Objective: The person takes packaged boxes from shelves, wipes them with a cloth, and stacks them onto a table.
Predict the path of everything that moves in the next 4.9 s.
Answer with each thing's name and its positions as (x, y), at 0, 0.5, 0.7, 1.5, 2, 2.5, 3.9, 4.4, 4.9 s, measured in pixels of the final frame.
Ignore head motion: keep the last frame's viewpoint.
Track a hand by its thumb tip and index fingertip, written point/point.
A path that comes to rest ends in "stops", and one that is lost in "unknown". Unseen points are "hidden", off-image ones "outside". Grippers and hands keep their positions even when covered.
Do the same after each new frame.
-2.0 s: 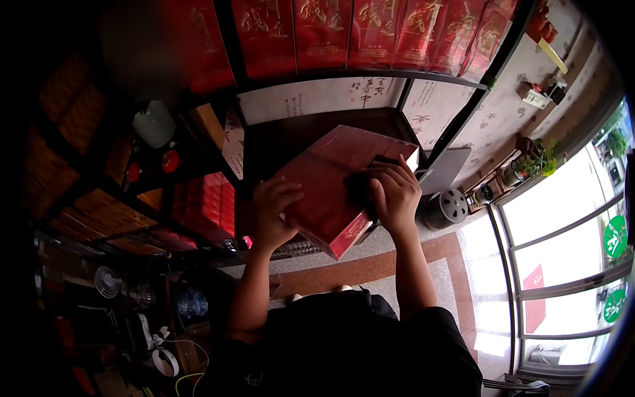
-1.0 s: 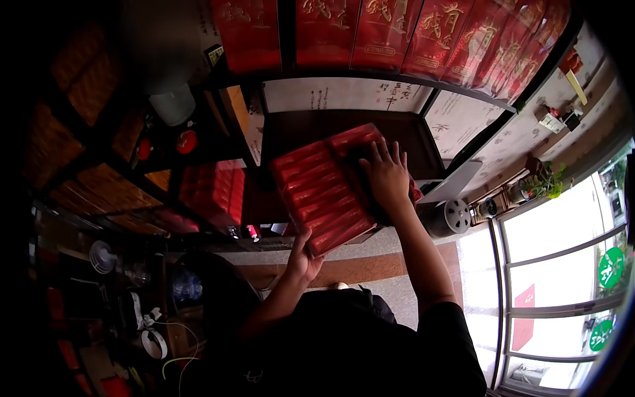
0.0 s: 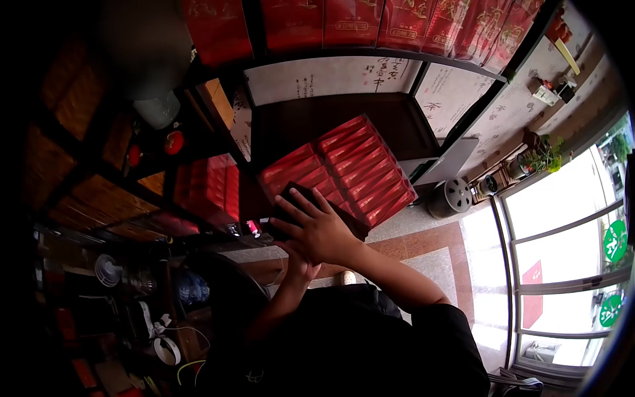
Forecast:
dark brown cloth: (296, 208) (321, 203) (321, 224) (330, 150) (298, 185) (364, 185) (392, 182) (322, 222) (294, 191)
left hand: (275, 240)/(304, 216) (280, 239)/(307, 214) (281, 245)/(307, 218) (284, 232)/(300, 213) (281, 232)/(301, 216) (278, 233)/(301, 215) (299, 239)/(296, 219) (277, 233)/(303, 210) (269, 236)/(308, 212)
right hand: (288, 245)/(274, 220) (313, 223)/(312, 191) (320, 249)/(313, 221) (319, 155)/(315, 133) (286, 202)/(280, 175) (359, 189)/(358, 163) (384, 161)/(392, 155) (309, 244)/(303, 220) (272, 209)/(269, 193)

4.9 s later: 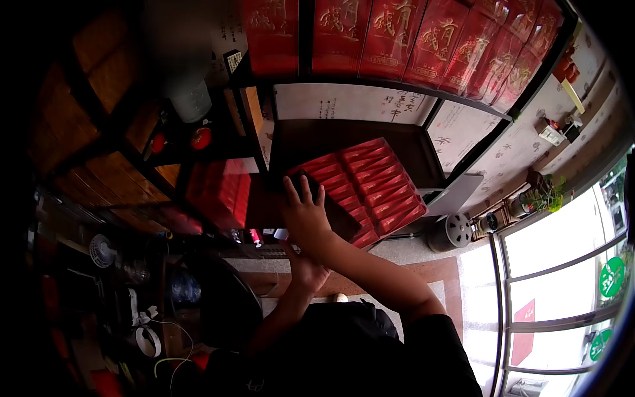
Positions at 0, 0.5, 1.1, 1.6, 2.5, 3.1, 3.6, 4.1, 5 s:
red plastic-wrapped box of packets: (353, 196) (352, 194) (353, 192) (349, 198) (348, 213) (352, 206) (348, 209) (354, 209) (346, 203)
dark brown cloth: (308, 203) (335, 248) (347, 237) (379, 202) (369, 153) (348, 187) (398, 170) (434, 204) (338, 175)
left hand: (277, 242)/(318, 226) (292, 238)/(318, 227) (311, 233)/(329, 229) (322, 240)/(320, 225) (325, 253)/(319, 232) (326, 252)/(322, 233) (320, 251)/(321, 235) (327, 254)/(326, 237) (310, 243)/(320, 231)
right hand: (285, 217)/(284, 202) (335, 265)/(320, 262) (340, 250)/(339, 235) (371, 217)/(368, 192) (361, 143)/(367, 136) (339, 194)/(341, 168) (392, 173)/(400, 165) (432, 213)/(432, 202) (323, 174)/(327, 147)

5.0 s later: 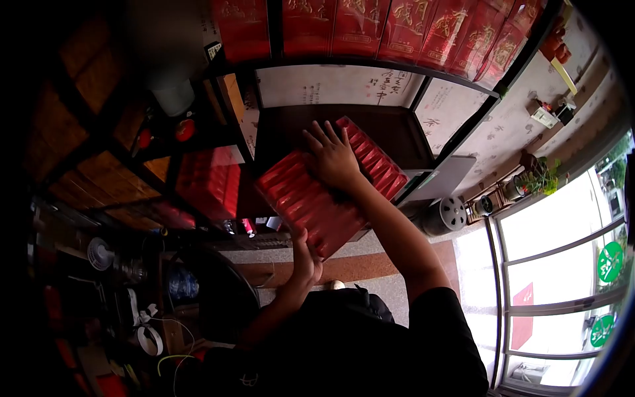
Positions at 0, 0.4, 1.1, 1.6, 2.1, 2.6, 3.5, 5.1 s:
red plastic-wrapped box of packets: (331, 187) (329, 183) (330, 179) (332, 188) (361, 199) (338, 197) (337, 180) (263, 212)
dark brown cloth: (321, 159) (306, 211) (313, 215) (372, 203) (332, 201) (360, 175) (302, 192) (256, 265)
left hand: (297, 228)/(308, 216) (285, 227)/(306, 217) (281, 218)/(302, 207) (289, 243)/(253, 193) (327, 251)/(295, 214) (305, 224)/(294, 214) (271, 219)/(293, 205) (272, 274)/(256, 259)
right hand: (306, 158)/(309, 131) (306, 238)/(290, 213) (311, 248)/(301, 216) (368, 209)/(372, 201) (335, 252)/(328, 193) (344, 178)/(353, 154) (293, 212)/(285, 186) (270, 285)/(250, 272)

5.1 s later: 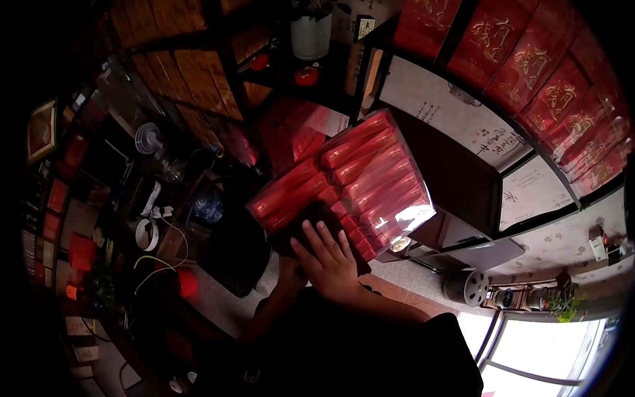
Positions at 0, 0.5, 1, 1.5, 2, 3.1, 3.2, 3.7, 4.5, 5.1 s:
red plastic-wrapped box of packets: (342, 191) (275, 280) (198, 394) outside outside outside outside outside hidden hidden
dark brown cloth: (308, 233) (313, 243) (277, 372) (260, 388) (273, 368) (303, 380) (302, 377) (288, 321) (323, 214) (341, 213)
left hand: (313, 250)/(307, 227) (294, 336)/(268, 310) outside outside outside outside outside (272, 366)/(265, 362) (289, 154)/(281, 133) (306, 144)/(295, 131)
right hand: (308, 259)/(298, 237) (319, 266)/(311, 236) (271, 374)/(256, 354) (227, 386)/(220, 378) (275, 376)/(270, 362) (297, 385)/(296, 380) (296, 382)/(294, 377) (284, 311)/(282, 324) (336, 211)/(333, 198) (356, 205)/(354, 196)

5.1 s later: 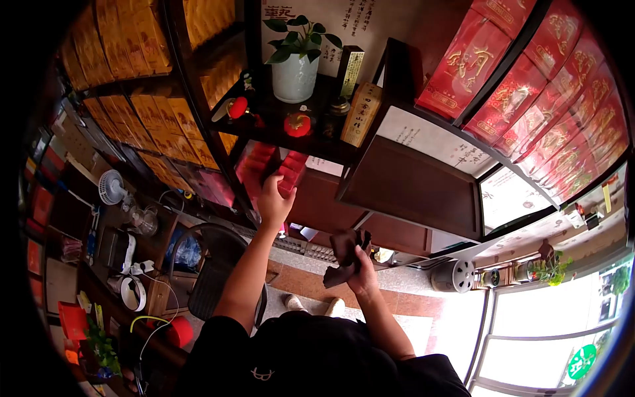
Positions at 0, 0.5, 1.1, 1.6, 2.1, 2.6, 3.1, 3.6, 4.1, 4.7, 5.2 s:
red plastic-wrapped box of packets: (290, 174) (286, 252) (358, 250) (397, 228) (410, 246) (411, 249) (407, 220) (408, 222) (404, 223) (407, 221) (399, 230)
dark brown cloth: (346, 255) (287, 279) (352, 270) (431, 250) (446, 236) (462, 229) (401, 256) (398, 244) (422, 239) (423, 244) (448, 206)
left hand: (294, 189)/(281, 178) (240, 272)/(220, 261) (300, 288)/(289, 272) (359, 252)/(357, 241) (383, 285)/(383, 268) (393, 286)/(390, 267) (385, 270)/(380, 256) (366, 261)/(371, 251) (366, 259)/(374, 252) (375, 254)/(379, 246) (382, 256)/(376, 238)
right hand: (360, 246)/(354, 236) (288, 305)/(277, 271) (332, 290)/(333, 262) (422, 253)/(433, 235) (437, 225)/(452, 210) (455, 217)/(469, 205) (393, 272)/(402, 246) (389, 262)/(397, 239) (414, 259)/(428, 237) (419, 261)/(428, 241) (448, 201)/(460, 187)

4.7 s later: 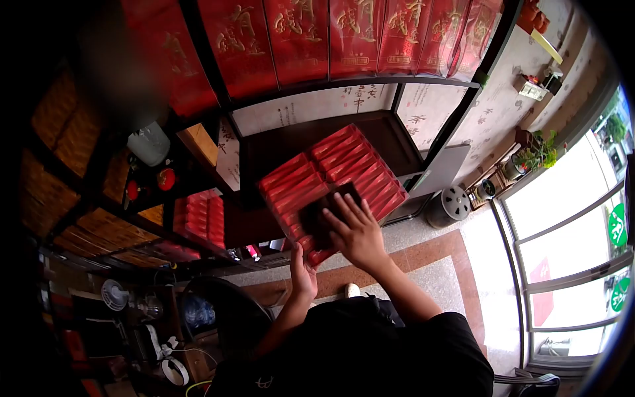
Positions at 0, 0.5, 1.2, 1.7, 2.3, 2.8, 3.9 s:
red plastic-wrapped box of packets: (331, 192) (327, 205) (349, 208) (326, 225) (307, 223) (301, 214) (316, 195)
dark brown cloth: (327, 213) (346, 159) (276, 241) (322, 214) (364, 160) (372, 171) (315, 268)
left hand: (294, 245)/(303, 233) (303, 243)/(296, 228) (315, 267)/(294, 240) (303, 269)/(281, 246) (288, 272)/(263, 244) (280, 268)/(256, 239) (280, 241)/(309, 233)
right hand: (336, 232)/(330, 209) (343, 155)/(348, 133) (274, 255)/(265, 224) (327, 217)/(325, 194) (366, 168)/(372, 145) (376, 170)/(373, 172) (328, 280)/(316, 260)

